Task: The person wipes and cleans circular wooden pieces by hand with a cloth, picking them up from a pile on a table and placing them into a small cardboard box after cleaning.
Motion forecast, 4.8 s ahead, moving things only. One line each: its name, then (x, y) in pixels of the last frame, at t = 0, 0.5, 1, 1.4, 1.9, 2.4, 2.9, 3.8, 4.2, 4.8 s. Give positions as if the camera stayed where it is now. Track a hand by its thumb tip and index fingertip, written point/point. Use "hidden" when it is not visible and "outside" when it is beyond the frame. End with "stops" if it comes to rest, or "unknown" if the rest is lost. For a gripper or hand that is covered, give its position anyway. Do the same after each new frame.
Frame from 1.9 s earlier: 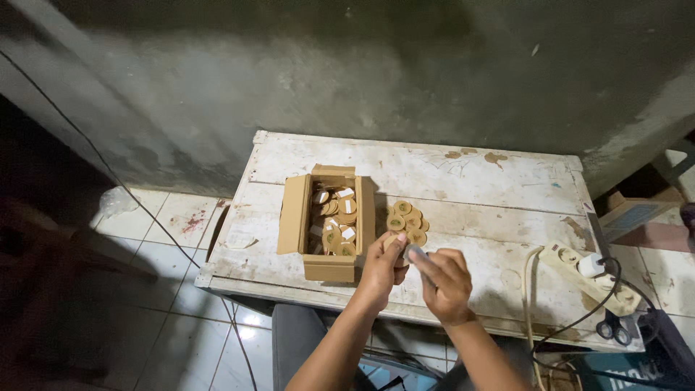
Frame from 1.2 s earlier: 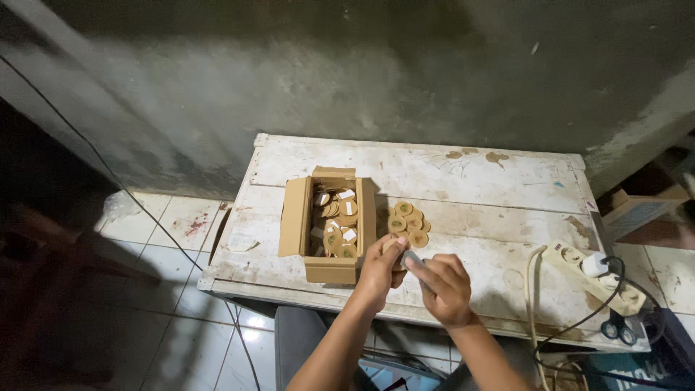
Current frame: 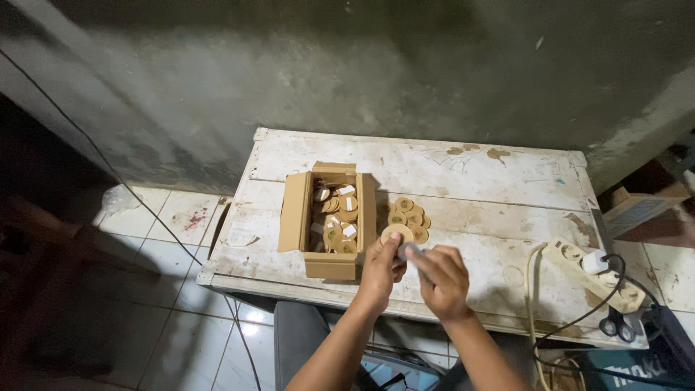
gray sanding strip: (410, 252) (411, 255) (448, 239) (443, 274) (439, 277) (438, 271) (442, 266) (450, 266) (436, 259) (421, 265)
round wooden disc: (396, 237) (401, 240) (407, 252) (400, 249) (400, 235) stops
round wooden disc with green mark: (332, 236) (332, 236) (332, 236) (332, 236) (332, 236) hidden hidden (320, 220) (361, 237) (394, 252)
left hand: (397, 237)/(400, 250) (399, 237)/(403, 252) (408, 247)/(409, 255) (402, 250)/(402, 253) (398, 233)/(382, 232) (331, 227)/(332, 224) (339, 220)/(334, 221) (321, 209)/(323, 219) (367, 229)/(370, 229) (396, 238)/(405, 245)
right hand: (416, 260)/(406, 251) (414, 264)/(405, 256) (445, 233)/(438, 229) (437, 269)/(431, 263) (435, 274)/(428, 268) (433, 268)/(426, 273) (439, 264)/(433, 259) (447, 264)/(440, 259) (432, 258)/(423, 246) (411, 261)/(406, 252)

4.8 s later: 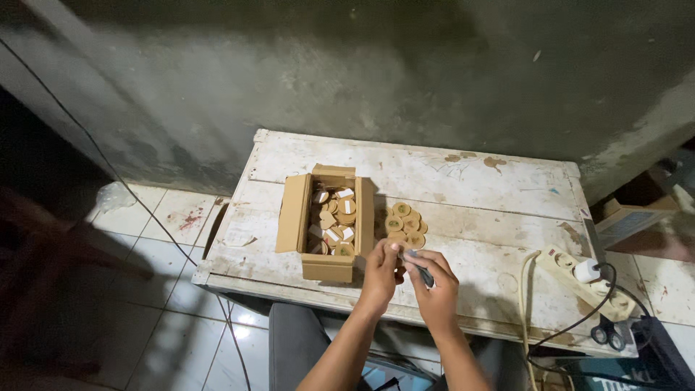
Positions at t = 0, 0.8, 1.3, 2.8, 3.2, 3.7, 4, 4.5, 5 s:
round wooden disc with green mark: (394, 254) (395, 249) (402, 242) (402, 249) (401, 247) stops
left hand: (395, 242)/(403, 249) (394, 240)/(394, 247) (397, 233)/(407, 241) (394, 232)/(407, 238) (393, 234)/(406, 238) stops

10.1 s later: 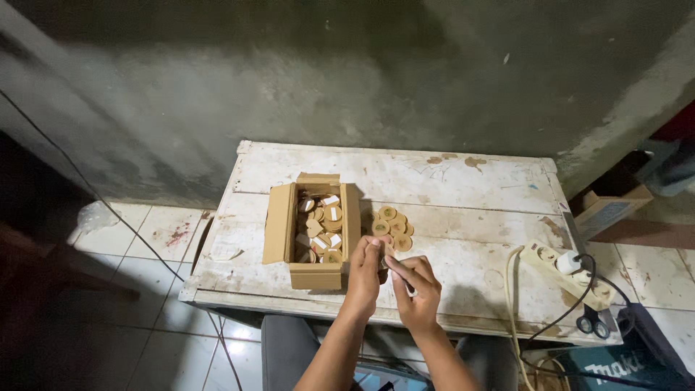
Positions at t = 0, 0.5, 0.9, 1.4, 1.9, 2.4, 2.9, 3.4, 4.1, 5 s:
gray sanding strip: (397, 270) (394, 277) (391, 274) (384, 274) (385, 282) (385, 277) (393, 271) (404, 262) (400, 270) (398, 280)
left hand: (375, 240)/(388, 246) (380, 241)/(394, 247) (374, 238)/(388, 244) (372, 244)/(379, 253) (373, 249)/(386, 252) (371, 251)/(381, 253) (378, 248)/(387, 254) (382, 248)/(389, 254) (381, 249)/(393, 255) (382, 254)/(393, 258)
right hand: (396, 270)/(387, 258) (397, 278)/(388, 266) (390, 276)/(382, 262) (386, 277)/(377, 263) (387, 283)/(379, 272) (388, 280)/(380, 267) (394, 275)/(387, 261) (405, 261)/(398, 249) (402, 279)/(396, 266) (400, 288)/(391, 274)

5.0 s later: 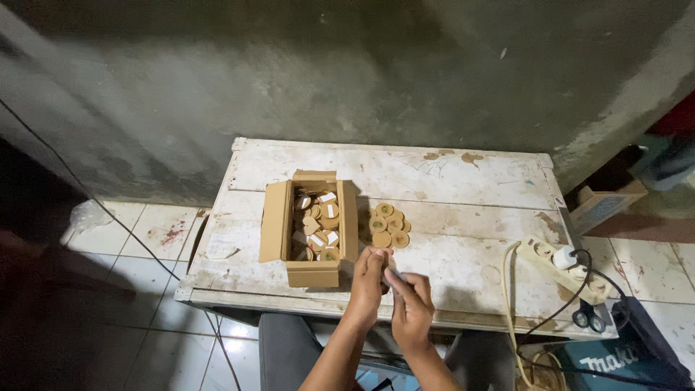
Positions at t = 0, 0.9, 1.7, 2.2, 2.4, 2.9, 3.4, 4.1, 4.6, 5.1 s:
gray sanding strip: (395, 278) (404, 259) (401, 288) (408, 270) (403, 270) (397, 278) (393, 277) (402, 268) (406, 259) (416, 276)
left hand: (379, 252)/(390, 256) (387, 247)/(392, 255) (388, 251)/(386, 268) (388, 247)/(386, 262) (386, 248)/(386, 260) (382, 249)/(380, 264) (377, 249)/(376, 261) (384, 249)/(383, 262) (389, 252)/(382, 267) (388, 251)/(380, 268)
right hand: (397, 287)/(388, 272) (407, 267)/(399, 253) (395, 294)/(390, 274) (407, 274)/(399, 261) (402, 277)/(392, 263) (397, 283)/(389, 266) (391, 285)/(385, 267) (408, 272)/(397, 258) (415, 268)/(409, 253) (416, 284)/(402, 275)

